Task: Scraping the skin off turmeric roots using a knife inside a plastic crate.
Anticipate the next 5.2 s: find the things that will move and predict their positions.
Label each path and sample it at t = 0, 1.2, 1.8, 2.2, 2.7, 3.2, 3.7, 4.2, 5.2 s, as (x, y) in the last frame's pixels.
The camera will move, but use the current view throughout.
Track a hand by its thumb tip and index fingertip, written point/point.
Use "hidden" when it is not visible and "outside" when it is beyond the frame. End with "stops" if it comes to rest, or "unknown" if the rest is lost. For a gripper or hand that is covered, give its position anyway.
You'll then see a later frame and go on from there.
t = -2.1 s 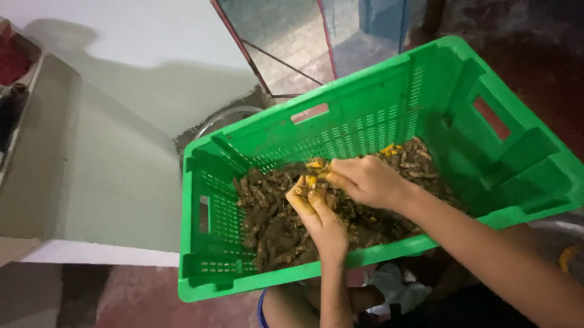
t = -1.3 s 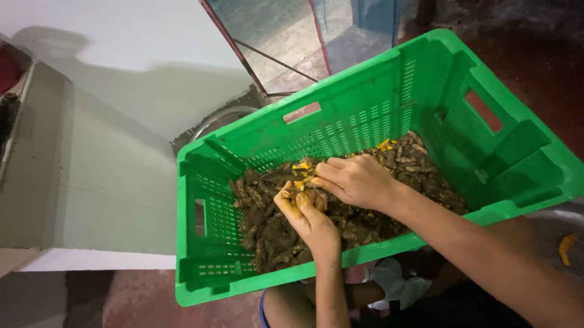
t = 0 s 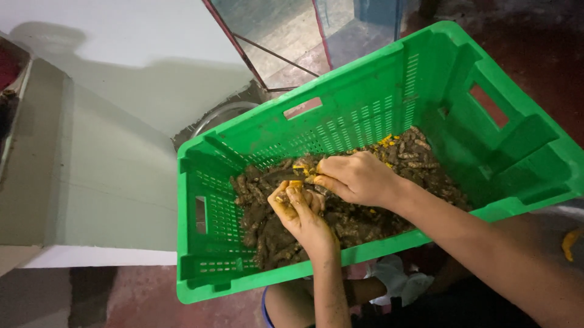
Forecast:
small paring knife: (308, 174) (304, 183) (305, 177) (314, 158) (303, 199) (303, 201) (305, 199) (304, 209) (303, 201)
turmeric root: (293, 192) (297, 188) (291, 195) (287, 198) (291, 200) (293, 204) (288, 213) (290, 207) (286, 197)
left hand: (288, 192)/(288, 185) (282, 193)/(292, 192) (279, 196)/(286, 187) (275, 203)/(289, 190) (284, 205)/(289, 220) (277, 204)/(291, 217) (272, 208)/(287, 221) (272, 211)/(283, 215) (272, 209)/(285, 204)
right hand: (316, 176)/(328, 178) (318, 185)/(322, 182) (321, 176)/(308, 171) (324, 160)/(330, 164) (318, 201)/(329, 194) (318, 202)/(332, 194) (320, 202)/(326, 193) (318, 202)/(300, 190) (318, 200)/(304, 183)

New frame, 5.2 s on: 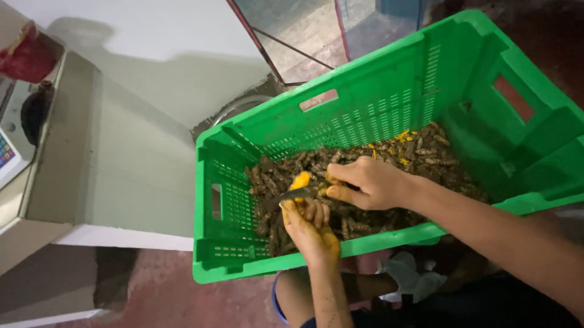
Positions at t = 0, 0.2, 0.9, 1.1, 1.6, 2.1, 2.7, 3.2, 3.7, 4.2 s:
small paring knife: (316, 190) (315, 173) (313, 191) (309, 191) (310, 181) (302, 193) (305, 191) (304, 192) (310, 168) (302, 189)
turmeric root: (299, 187) (299, 189) (304, 187) (299, 187) (309, 187) (305, 188) (299, 186) (302, 185) (303, 191) (309, 180)
left hand: (285, 197)/(298, 194) (299, 195)/(295, 184) (303, 200)/(292, 191) (299, 196)/(291, 197) (301, 197)/(304, 200) (298, 200)/(300, 208) (294, 194)/(304, 192) (298, 191)/(300, 182) (295, 201)/(304, 186) (312, 195)/(316, 199)
right hand: (331, 190)/(317, 173) (328, 178)/(331, 172) (324, 192)/(340, 184) (321, 196)/(333, 181) (321, 191)/(329, 172) (315, 198)/(311, 178) (315, 194)/(328, 182) (319, 195)/(325, 178) (324, 174)/(334, 160) (318, 193)/(327, 181)

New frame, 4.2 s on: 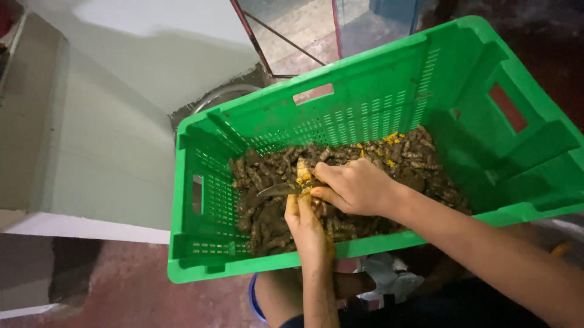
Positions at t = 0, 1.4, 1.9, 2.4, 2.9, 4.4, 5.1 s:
small paring knife: (297, 187) (304, 186) (326, 149) (313, 169) (308, 187) (317, 169) (322, 161)
turmeric root: (304, 178) (308, 179) (313, 184) (320, 189) (313, 183) (306, 185) (314, 189)
left hand: (305, 194)/(310, 197) (308, 193)/(302, 178) (311, 186)/(315, 183) (324, 192)/(316, 176) (321, 192)/(305, 175) (304, 191)/(307, 182) (326, 190)/(309, 189)
right hand: (314, 192)/(324, 180) (320, 191)/(328, 176) (334, 157)/(345, 146) (326, 176)/(336, 161) (323, 191)/(331, 178) (328, 176)/(336, 164) (329, 167)/(342, 153)

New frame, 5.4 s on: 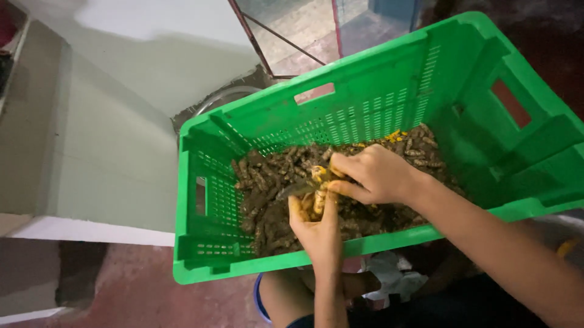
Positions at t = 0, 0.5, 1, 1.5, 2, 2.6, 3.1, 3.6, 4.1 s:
small paring knife: (318, 185) (337, 140) (312, 194) (320, 177) (323, 159) (330, 141) (323, 159) (325, 153) (327, 152)
left hand: (330, 189)/(316, 185) (337, 188)/(318, 182) (328, 192)/(313, 180) (328, 190)/(320, 189) (325, 191)/(319, 190) (325, 196)/(315, 194) (330, 199)/(323, 202) (331, 202)/(324, 194) (332, 201)/(326, 196)
right hand: (330, 187)/(342, 172) (345, 148)/(360, 146) (327, 196)/(331, 180) (328, 183)/(337, 168) (337, 164)/(346, 153) (341, 150)/(357, 143) (337, 165)/(349, 158) (339, 158)/(352, 149) (342, 156)/(357, 147)

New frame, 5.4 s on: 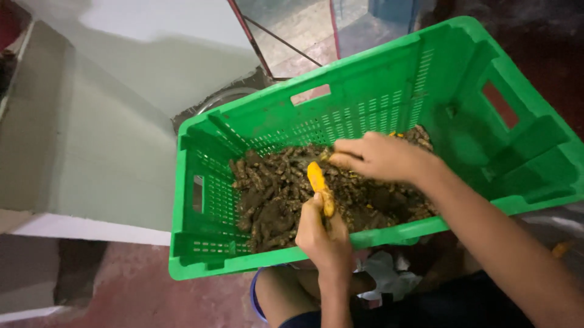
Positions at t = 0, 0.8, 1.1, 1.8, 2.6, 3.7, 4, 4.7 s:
small paring knife: (325, 158) (321, 161) (314, 179) (308, 180) (304, 190) (302, 177) (303, 175) (307, 160)
turmeric root: (320, 188) (323, 187) (323, 185) (305, 179) (304, 178) (302, 177) (303, 179) (296, 185)
left hand: (327, 206)/(321, 198) (330, 200)/(330, 196) (330, 200)/(331, 200) (301, 198)/(300, 195) (312, 200)/(305, 204) (312, 193)/(306, 195) (295, 196)/(298, 198) (287, 204)/(291, 202)
right hand: (334, 161)/(351, 165) (330, 166)/(344, 165) (328, 180)/(339, 179) (316, 184)/(323, 187) (318, 192)/(332, 193) (314, 180)/(323, 169) (318, 179)/(330, 172) (318, 166)/(328, 163)

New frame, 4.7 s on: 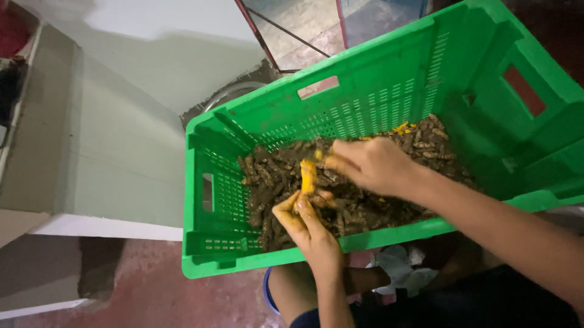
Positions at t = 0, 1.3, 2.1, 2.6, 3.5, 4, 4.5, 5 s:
small paring knife: (318, 157) (309, 182) (321, 142) (310, 177) (313, 203) (308, 210) (309, 197) (311, 199)
left hand: (298, 203)/(302, 200) (302, 204)/(303, 198) (303, 207)/(306, 204) (300, 203)/(302, 200) (303, 201)/(305, 200) (297, 206)/(293, 196) (301, 207)/(293, 198) (304, 209)/(287, 197)
right hand: (330, 163)/(340, 159) (326, 183)/(335, 175) (334, 152)/(346, 152) (326, 180)/(337, 174) (328, 207)/(337, 196) (326, 210)/(335, 194) (325, 201)/(333, 186) (329, 202)/(335, 187)

